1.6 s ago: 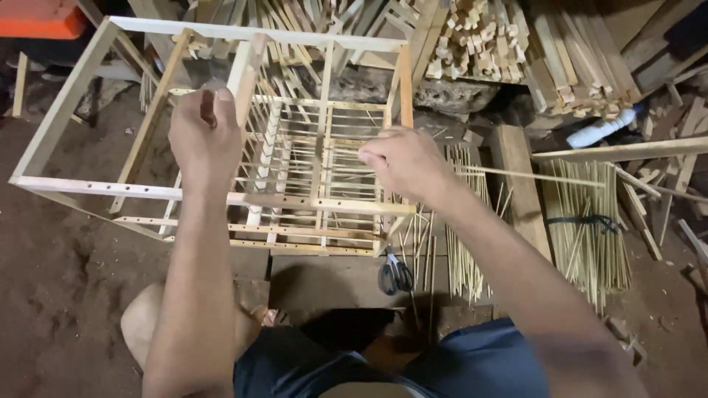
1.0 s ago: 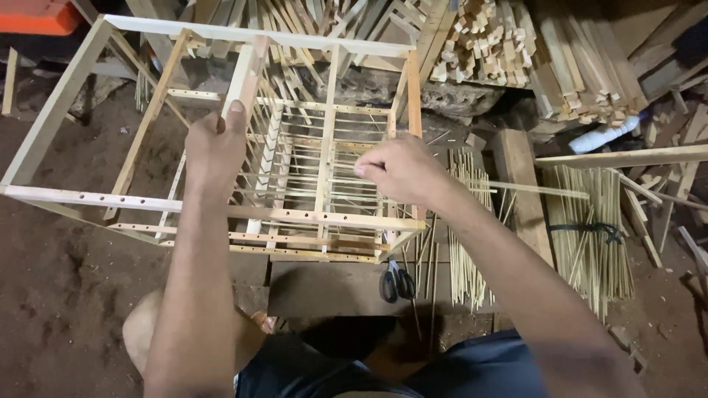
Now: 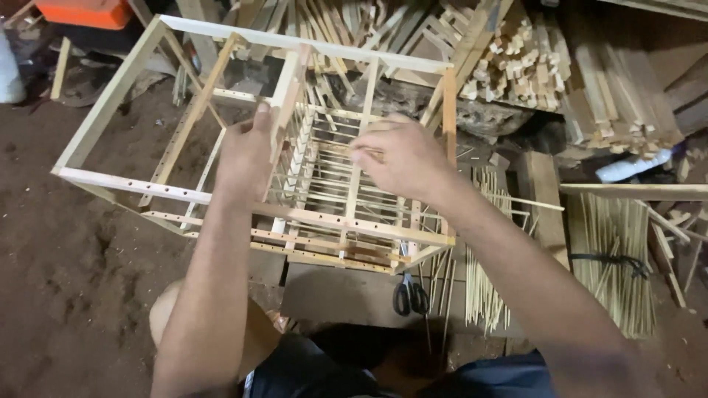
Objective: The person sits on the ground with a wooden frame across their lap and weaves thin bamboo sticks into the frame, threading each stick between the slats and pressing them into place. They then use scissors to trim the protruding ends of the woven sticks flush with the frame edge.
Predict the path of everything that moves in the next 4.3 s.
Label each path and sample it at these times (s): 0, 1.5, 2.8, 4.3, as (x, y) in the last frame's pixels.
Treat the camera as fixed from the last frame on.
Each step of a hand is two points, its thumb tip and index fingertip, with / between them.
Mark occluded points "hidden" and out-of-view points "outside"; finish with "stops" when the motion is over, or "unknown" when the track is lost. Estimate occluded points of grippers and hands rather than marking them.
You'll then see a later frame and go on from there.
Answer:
thin bamboo stick: (451, 188) (413, 180) (403, 180) (403, 180)
thin bamboo stick: hidden hidden (479, 231) (514, 188)
left hand: (260, 106)/(261, 126) (264, 116)/(278, 143) (448, 286)/(437, 283) (276, 99)/(273, 110)
right hand: (357, 157)/(352, 153) (320, 175)/(313, 184) (466, 278)/(462, 280) (401, 162)/(403, 166)

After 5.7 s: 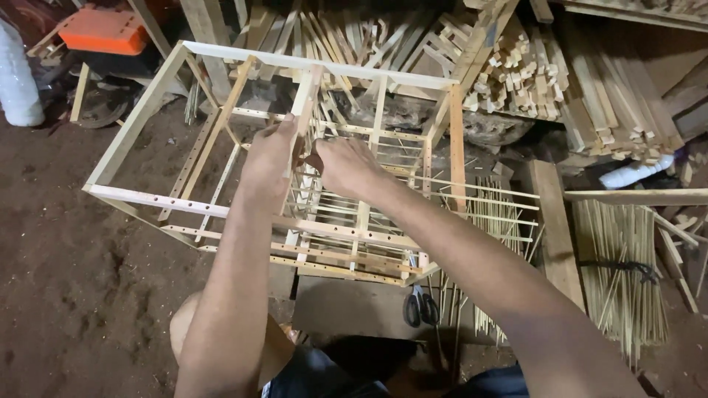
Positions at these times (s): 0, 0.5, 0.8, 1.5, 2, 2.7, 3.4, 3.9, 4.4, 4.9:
thin bamboo stick: hidden hidden hidden (506, 240) (609, 263) (554, 178) (500, 184) (487, 169) (485, 165) (472, 166)
left hand: (293, 116)/(288, 128) (305, 121)/(303, 117) (511, 256)/(518, 244) (456, 302)/(450, 296) (507, 287)/(498, 287) (334, 88)/(328, 79) (291, 102)/(292, 112) (300, 102)/(293, 110) (305, 104)/(300, 111) (371, 134)/(366, 138)
right hand: (329, 163)/(328, 166) (356, 153)/(348, 147) (538, 173)/(533, 168) (472, 275)/(478, 284) (539, 272)/(546, 268) (441, 150)/(437, 158) (396, 157)/(401, 162) (404, 160)/(405, 164) (396, 158)/(397, 161) (398, 156)/(407, 160)

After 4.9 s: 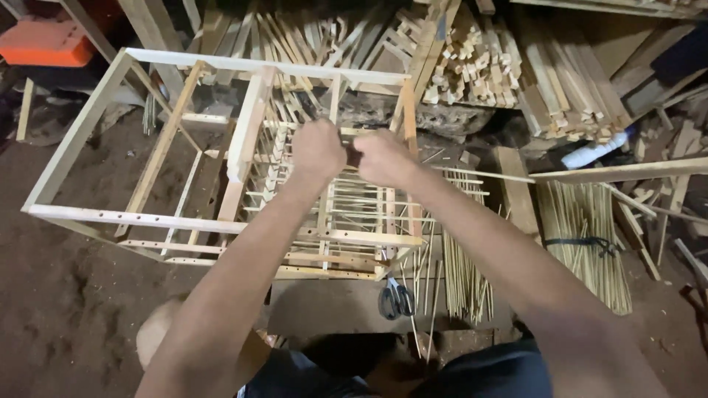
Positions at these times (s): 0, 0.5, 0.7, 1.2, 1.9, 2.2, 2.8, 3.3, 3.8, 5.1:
thin bamboo stick: (427, 167) (406, 170) (399, 160) (396, 173) (361, 171) stops
thin bamboo stick: hidden hidden hidden hidden hidden hidden (435, 236) (472, 251) (594, 210) (437, 165)
left hand: (329, 140)/(325, 144) (333, 142)/(327, 143) (327, 142)/(324, 143) (238, 114)/(246, 135) (227, 107)/(230, 122) (434, 254)/(434, 247) (406, 300)/(404, 301) (439, 286)/(431, 291) (459, 216)/(459, 240) (251, 115)/(246, 118)
right hand: (358, 161)/(367, 164) (357, 161)/(366, 165) (353, 154)/(359, 158) (307, 163)/(316, 167) (296, 158)/(298, 161) (476, 142)/(470, 135) (431, 281)/(429, 283) (446, 265)/(446, 261) (488, 222)/(486, 215) (351, 154)/(351, 154)

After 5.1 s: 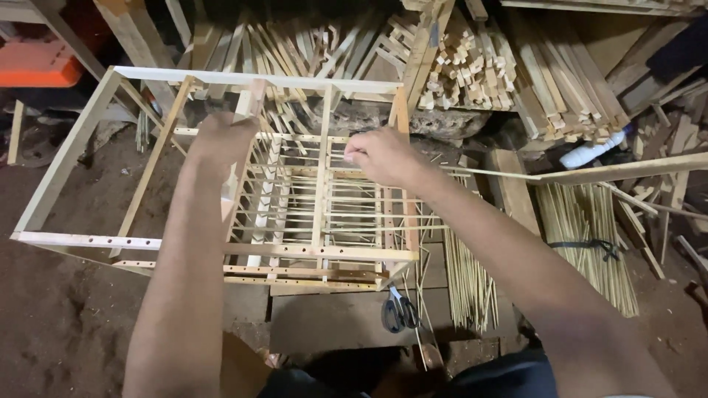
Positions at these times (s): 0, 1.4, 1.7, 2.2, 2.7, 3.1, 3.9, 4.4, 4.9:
thin bamboo stick: (437, 167) (375, 157) (373, 159) (358, 152) stops
thin bamboo stick: hidden hidden hidden hidden (419, 273) (416, 268) (495, 171) (442, 128) (457, 146)
left hand: (248, 123)/(243, 126) (247, 116)/(236, 118) (249, 117)/(238, 121) (306, 183)/(300, 180) (405, 295)/(402, 291) (404, 299)/(401, 298) (390, 230)/(391, 257) (272, 106)/(268, 101) (246, 107)/(249, 113)
right hand: (350, 158)/(350, 159) (294, 155)/(294, 156) (291, 156)/(289, 160) (424, 146)/(416, 137) (436, 288)/(431, 282) (430, 287)/(425, 285) (453, 202)/(452, 188) (367, 131)/(374, 140) (379, 141)/(390, 151)

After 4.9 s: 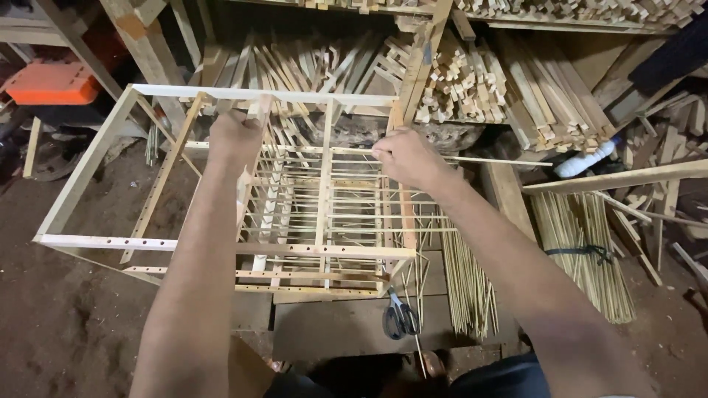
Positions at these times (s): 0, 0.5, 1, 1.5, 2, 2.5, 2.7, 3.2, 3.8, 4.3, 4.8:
thin bamboo stick: (454, 158) (418, 154) (399, 153) (390, 154) (378, 153) (368, 153) (367, 153) (355, 151) (340, 150) stops
thin bamboo stick: hidden hidden hidden hidden hidden hidden hidden hidden (465, 255) (458, 252) (484, 266)
left hand: (250, 122)/(252, 128) (246, 123)/(251, 127) (252, 121)/(252, 132) (252, 122)/(256, 135) (253, 121)/(254, 132) (253, 122)/(255, 134) (256, 122)/(259, 134) (404, 208)/(412, 199) (434, 305)/(427, 300) (438, 314)/(431, 313) (453, 309)/(449, 312)
right hand: (378, 153)/(389, 162) (351, 152)/(356, 160) (315, 146)/(325, 152) (314, 149)/(315, 150) (302, 150)/(297, 152) (288, 152)/(282, 154) (283, 154)/(279, 156) (431, 153)/(430, 153) (460, 299)/(456, 300) (453, 308)/(449, 311) (454, 292)/(453, 286)

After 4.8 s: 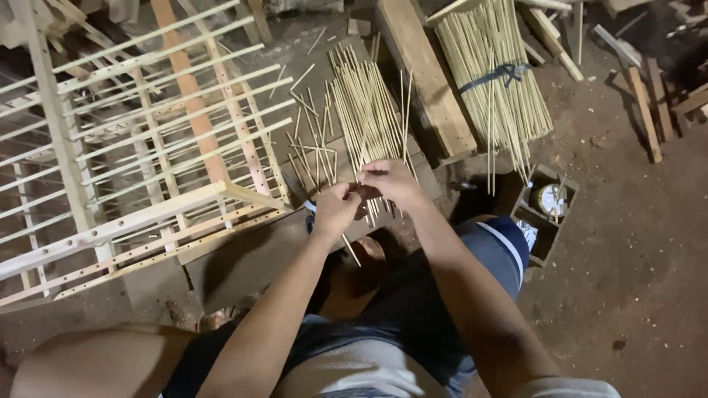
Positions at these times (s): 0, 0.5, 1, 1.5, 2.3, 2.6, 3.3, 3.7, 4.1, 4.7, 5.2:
thin bamboo stick: (382, 138) (426, 53) outside outside outside outside outside (218, 8) (207, 12) (197, 23) (189, 19)
left hand: (360, 197)/(360, 200) (303, 164)/(309, 184) outside outside outside outside outside outside outside outside outside
right hand: (358, 178)/(357, 172) (319, 152)/(316, 144) (108, 11)/(121, 14) (123, 28)/(138, 34) (132, 34)/(132, 30) (135, 43)/(133, 42) (112, 48)/(115, 46) (111, 49)/(119, 52) (67, 54)/(86, 54) (57, 50)/(81, 57) (63, 51)/(80, 57)

